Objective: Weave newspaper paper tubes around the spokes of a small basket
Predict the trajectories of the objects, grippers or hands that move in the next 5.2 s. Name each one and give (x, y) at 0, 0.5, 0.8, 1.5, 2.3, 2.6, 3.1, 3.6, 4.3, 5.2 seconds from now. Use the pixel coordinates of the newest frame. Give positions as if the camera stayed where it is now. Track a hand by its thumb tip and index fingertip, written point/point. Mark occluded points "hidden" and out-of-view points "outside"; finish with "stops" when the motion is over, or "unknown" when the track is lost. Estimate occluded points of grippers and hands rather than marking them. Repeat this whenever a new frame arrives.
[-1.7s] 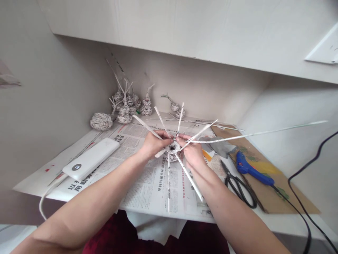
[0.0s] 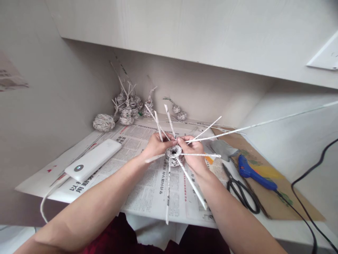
small woven newspaper basket with paper tube spokes: (174, 155) (172, 151) (173, 152) (169, 149) (169, 147) (168, 148) (166, 146) (171, 148) (175, 147) (175, 152)
left hand: (179, 142)/(174, 140) (177, 140)/(171, 138) (177, 140)/(171, 139) (176, 137)/(172, 134) (172, 136)/(168, 136) (173, 137)/(167, 137) (170, 133)/(165, 133) (175, 138)/(170, 137) (177, 138)/(174, 137) (179, 141)/(174, 140)
right hand: (178, 138)/(179, 140) (177, 140)/(177, 145) (177, 140)/(180, 143) (178, 140)/(178, 142) (179, 138)/(178, 132) (179, 141)/(176, 134) (172, 147)/(170, 139) (174, 143)/(175, 141) (181, 135)/(183, 137) (180, 139)/(182, 140)

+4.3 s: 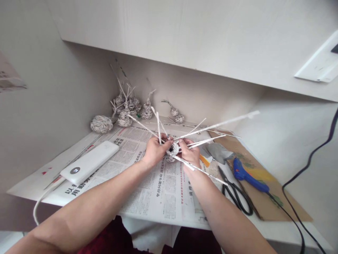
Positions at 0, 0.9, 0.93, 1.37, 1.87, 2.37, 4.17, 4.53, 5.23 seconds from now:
small woven newspaper basket with paper tube spokes: (173, 150) (173, 155) (173, 155) (169, 153) (168, 153) (168, 154) (168, 155) (168, 156) (167, 150)
left hand: (175, 141)/(171, 140) (176, 145)/(172, 143) (177, 144)/(172, 143) (174, 142)/(168, 142) (174, 143)/(171, 142) (173, 148)/(175, 138) (174, 143)/(170, 142) (175, 146)/(172, 144) (169, 137)/(166, 138)

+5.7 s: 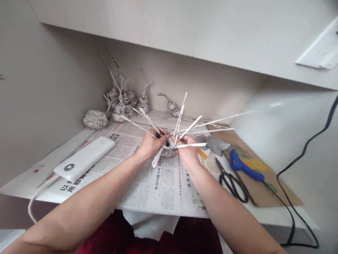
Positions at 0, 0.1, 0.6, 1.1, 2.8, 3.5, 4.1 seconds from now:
right hand: (172, 136)/(174, 138) (172, 136)/(173, 138) (177, 133)/(177, 134) (181, 131)/(180, 133) (175, 134)/(175, 136) (172, 137)/(174, 136) (175, 138)/(174, 137)

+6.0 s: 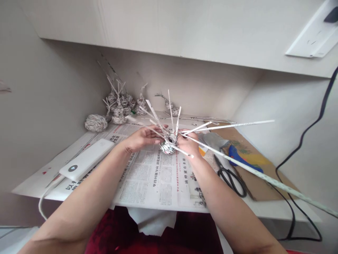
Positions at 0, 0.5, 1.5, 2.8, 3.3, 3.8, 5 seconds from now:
left hand: (161, 142)/(166, 128) (163, 142)/(166, 135) (170, 140)/(168, 135) (167, 134)/(164, 135) (167, 135)/(164, 135) (168, 134)/(165, 135) (165, 133)/(161, 132)
right hand: (176, 132)/(175, 134) (171, 136)/(171, 137) (170, 134)/(168, 136) (169, 135)/(169, 135) (166, 136)/(166, 137) (169, 137)/(167, 136) (168, 131)/(168, 128)

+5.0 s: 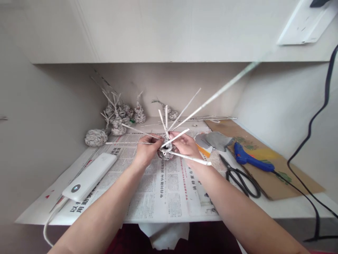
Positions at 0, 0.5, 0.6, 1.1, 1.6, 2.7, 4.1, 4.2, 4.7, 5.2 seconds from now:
left hand: (166, 139)/(162, 139) (165, 139)/(162, 139) (166, 140)/(163, 140) (168, 141)/(166, 141) (169, 141)/(166, 142) (170, 141)/(170, 141) (171, 142)/(168, 143) (170, 142)/(166, 143) stops
right hand: (168, 137)/(168, 134) (168, 146)/(168, 140) (169, 144)/(168, 142) (171, 145)/(168, 142) (171, 142)/(169, 142) (172, 139)/(173, 141) (172, 142)/(168, 141) (172, 140)/(171, 138) (171, 140)/(172, 139) (174, 142)/(173, 142)

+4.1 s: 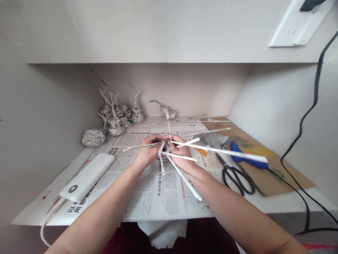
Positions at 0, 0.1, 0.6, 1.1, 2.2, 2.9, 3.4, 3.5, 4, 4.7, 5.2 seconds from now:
left hand: (169, 142)/(165, 143) (167, 142)/(163, 143) (167, 141)/(163, 141) (166, 137)/(162, 142) (170, 139)/(168, 140) (171, 138)/(169, 138) (168, 135)/(165, 137) (168, 135)/(166, 136) (168, 135)/(165, 138) (166, 136)/(164, 138) (169, 137)/(168, 138)
right hand: (169, 142)/(166, 141) (169, 140)/(168, 138) (168, 139)/(169, 139) (171, 141)/(171, 142) (171, 138)/(171, 141) (172, 135)/(176, 139) (175, 133)/(175, 130) (171, 136)/(172, 135) (170, 136)/(172, 138) (171, 136)/(172, 133) (171, 137)/(172, 137)

